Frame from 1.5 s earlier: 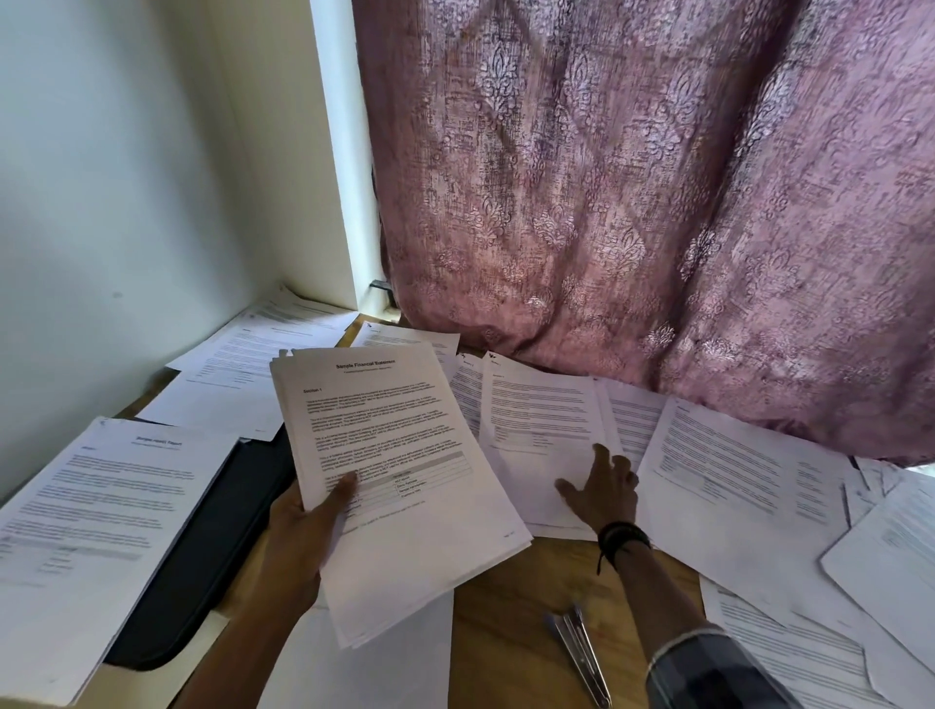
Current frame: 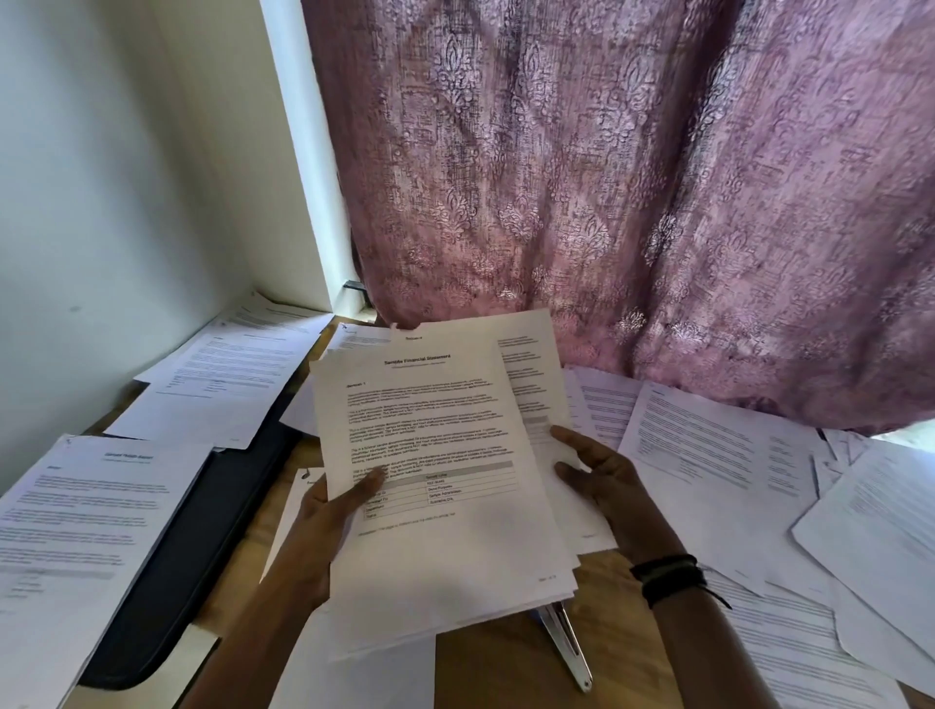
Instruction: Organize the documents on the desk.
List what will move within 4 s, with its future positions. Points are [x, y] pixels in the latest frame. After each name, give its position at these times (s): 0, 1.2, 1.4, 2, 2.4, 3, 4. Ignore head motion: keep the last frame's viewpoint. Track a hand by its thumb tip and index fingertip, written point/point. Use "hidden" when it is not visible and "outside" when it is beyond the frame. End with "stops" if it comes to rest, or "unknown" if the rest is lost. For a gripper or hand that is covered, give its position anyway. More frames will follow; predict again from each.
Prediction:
financial statement paper stack: [438, 482] [543, 440] [553, 446] [563, 460] [569, 503] [570, 522] [552, 523]
left hand: [385, 476]/[385, 456] [490, 459]/[490, 429] [514, 473]/[505, 443] [531, 499]/[528, 475] [535, 518]/[527, 488] [535, 531]/[525, 501] [513, 526]/[507, 504]
right hand: [560, 471]/[553, 434] [601, 476]/[600, 447] [609, 488]/[609, 453] [639, 517]/[635, 488] [722, 543]/[757, 534] [727, 558]/[758, 535] [762, 579]/[752, 519]

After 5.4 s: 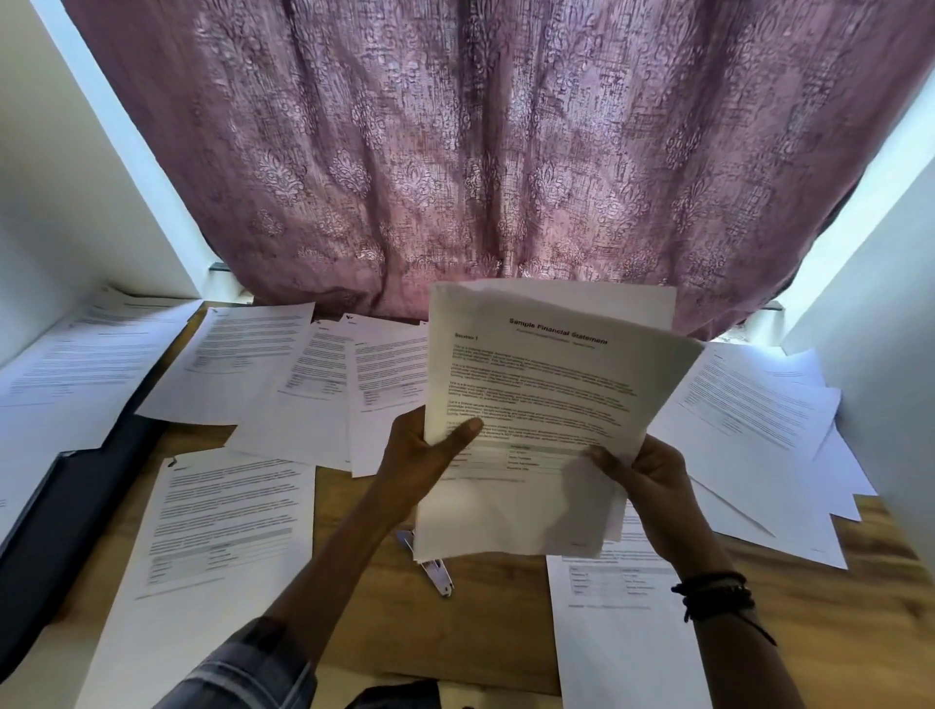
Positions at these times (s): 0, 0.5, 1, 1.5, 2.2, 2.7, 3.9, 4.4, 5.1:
financial statement paper stack: [533, 421] [551, 414] [552, 413] [530, 414] [498, 431] [491, 444] [490, 453] [496, 440] [561, 383]
printed white sheet: [745, 424] [745, 424] [745, 424] [745, 424] [745, 424] [739, 424] [678, 397] [575, 540] hidden
left hand: [474, 423]/[473, 402] [492, 429]/[488, 400] [504, 442]/[495, 408] [496, 426]/[494, 403] [468, 434]/[455, 407] [459, 446]/[446, 417] [444, 454]/[439, 434] [447, 434]/[445, 425] [497, 399]/[487, 372]
right hand: [600, 453]/[591, 432] [599, 452]/[605, 424] [588, 465]/[599, 435] [604, 460]/[604, 439] [751, 501]/[844, 522] [762, 507]/[784, 521] [780, 465]/[814, 444] [643, 480]/[636, 438] [588, 457]/[583, 425]

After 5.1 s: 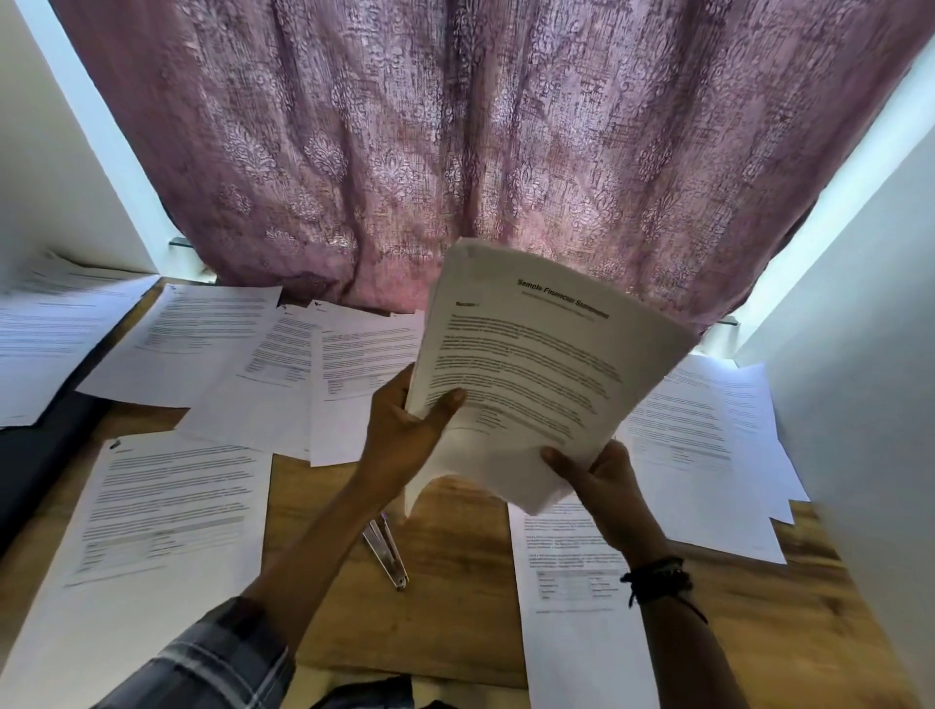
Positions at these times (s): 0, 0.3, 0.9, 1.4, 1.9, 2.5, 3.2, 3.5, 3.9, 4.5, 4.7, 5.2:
financial statement paper stack: [526, 380] [506, 411] [489, 373] [276, 417] outside outside [236, 487] [273, 441] [252, 377] [254, 383] [249, 376] [263, 355]
printed white sheet: [153, 553] [153, 553] [153, 553] [153, 553] [153, 553] [174, 586] [386, 526] [420, 476] hidden hidden hidden hidden
left hand: [462, 392]/[454, 365] [458, 418]/[454, 392] [433, 400]/[430, 379] [236, 437]/[230, 414] outside outside [166, 514]/[201, 476] [225, 474]/[222, 443] [202, 420]/[175, 391] [206, 395]/[198, 379] [190, 373]/[190, 360] [141, 352]/[173, 332]
right hand: [547, 454]/[544, 423] [536, 467]/[549, 438] [523, 453]/[529, 427] [371, 453]/[364, 436] [190, 562]/[250, 523] [226, 557]/[240, 526] [364, 463]/[351, 412] [385, 420]/[371, 408] [344, 403]/[334, 373] [316, 419]/[315, 388] [328, 401]/[335, 377] [343, 394]/[352, 370]

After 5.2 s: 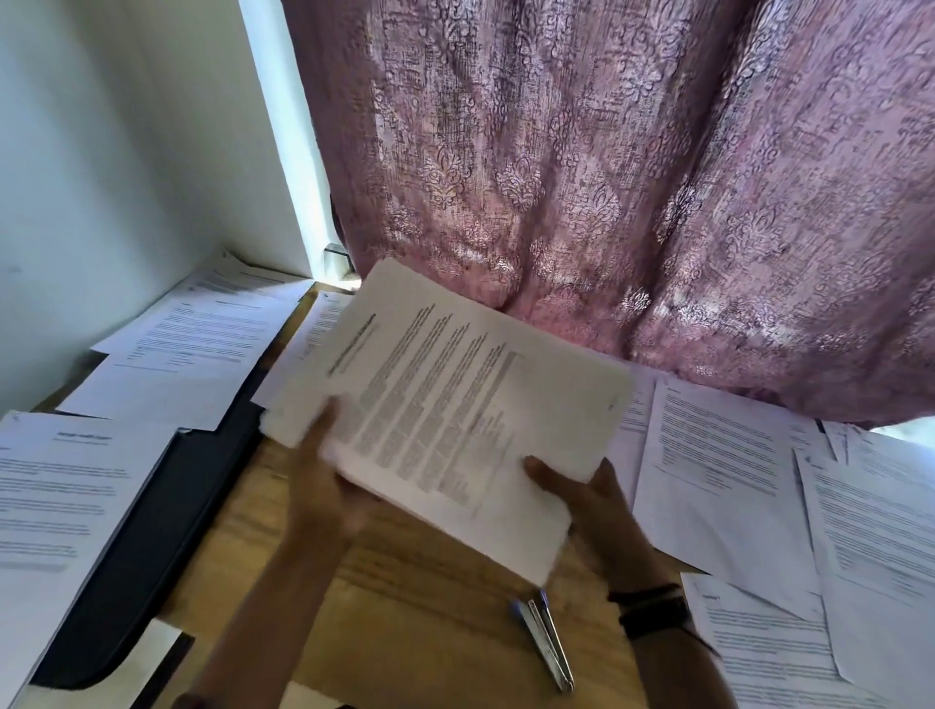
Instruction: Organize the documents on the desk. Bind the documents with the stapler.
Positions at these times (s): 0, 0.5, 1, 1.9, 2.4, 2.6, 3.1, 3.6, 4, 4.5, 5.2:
financial statement paper stack: [453, 412] [475, 428] [469, 454] [453, 451] [452, 488] [458, 490] [454, 493] [454, 496] [455, 491] [447, 423] [451, 428]
small metal stapler: [545, 639] [545, 639] [545, 639] [545, 639] [545, 639] [544, 614] [452, 649] [508, 595] [521, 613] [541, 628] [541, 628]
left hand: [343, 401]/[368, 377] [390, 436]/[388, 421] [392, 456]/[396, 444] [375, 460]/[379, 451] [375, 548]/[375, 532] [378, 555]/[382, 538] [395, 576]/[394, 538] [384, 577]/[347, 527] [374, 504]/[374, 515] [366, 440]/[379, 427] [341, 465]/[348, 449]
right hand: [533, 468]/[535, 435] [561, 457]/[576, 422] [550, 481]/[571, 448] [561, 461]/[576, 440] [560, 517]/[590, 502] [503, 607]/[544, 600] [424, 596]/[421, 629] [471, 592]/[494, 592] [501, 612]/[517, 588] [540, 513]/[585, 492] [530, 487]/[531, 469]

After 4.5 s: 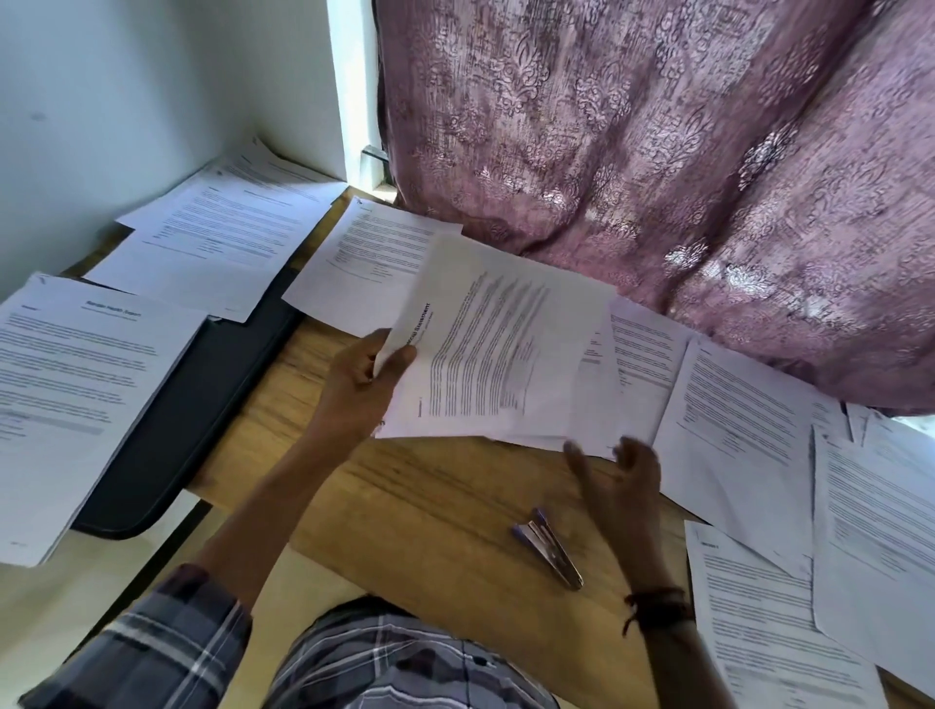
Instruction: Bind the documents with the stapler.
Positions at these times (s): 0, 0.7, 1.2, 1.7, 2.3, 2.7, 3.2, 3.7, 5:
financial statement paper stack: [494, 344] [490, 352] [478, 372] [473, 399] [471, 409] [478, 405] [482, 406] [481, 405] [477, 415]
small metal stapler: [549, 548] [549, 548] [549, 548] [549, 548] [549, 548] [514, 528] [446, 533] [452, 529] [446, 520]
left hand: [409, 349]/[424, 338] [379, 372]/[388, 356] [384, 398]/[375, 369] [383, 420]/[387, 401] [390, 482]/[357, 450] [407, 484]/[404, 472] [422, 487]/[420, 472] [423, 482]/[419, 465] [449, 450]/[445, 456]
right hand: [568, 446]/[609, 434] [559, 421]/[561, 405] [546, 450]/[562, 427] [574, 427]/[582, 403] [556, 456]/[586, 442] [497, 534]/[504, 518] [444, 476]/[413, 514] [445, 474]/[413, 503] [430, 462]/[413, 465]

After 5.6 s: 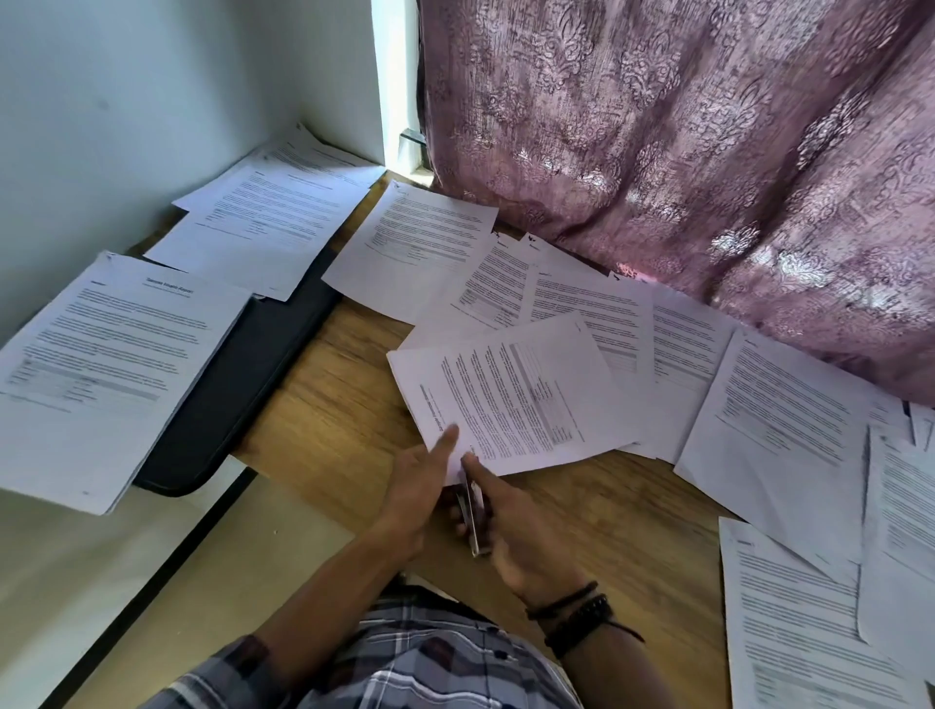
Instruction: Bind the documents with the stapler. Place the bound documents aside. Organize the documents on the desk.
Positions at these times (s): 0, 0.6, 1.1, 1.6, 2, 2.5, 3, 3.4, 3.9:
financial statement paper stack: [511, 398] [511, 414] [356, 354] [50, 328] outside [5, 271] stops
small metal stapler: [472, 515] [578, 510] [582, 500] stops
printed proposal title sheet: [257, 230] [257, 230] [257, 230] [257, 230] [257, 230] [257, 230] [263, 212] [238, 156] [341, 287]
left hand: [460, 433]/[469, 436] [413, 410]/[412, 405] [338, 278]/[342, 273] [153, 231]/[142, 238] [122, 252]/[109, 266] [192, 237]/[157, 223] [202, 206]/[180, 203] [178, 160]/[165, 158] [260, 272]/[262, 271]
right hand: [464, 461]/[451, 466] [553, 509]/[572, 505] [483, 380]/[518, 325] [259, 393]/[259, 372] [187, 406]/[197, 399] [234, 349]/[261, 330] [250, 354]/[276, 327] [308, 274]/[343, 296] [383, 326]/[387, 309]

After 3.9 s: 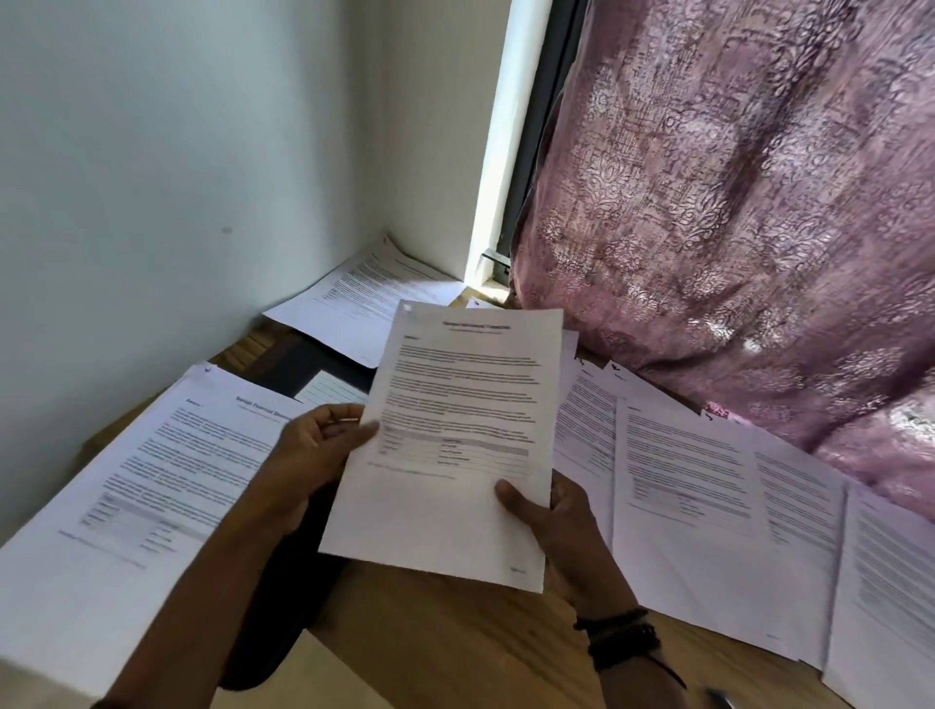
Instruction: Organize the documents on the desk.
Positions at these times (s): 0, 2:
printed proposal title sheet: [456, 439] [424, 488]
printed white sheet: [567, 351] [490, 430]
left hand: [377, 422]/[373, 415] [371, 459]/[368, 455]
right hand: [503, 489]/[501, 464] [467, 603]/[478, 559]

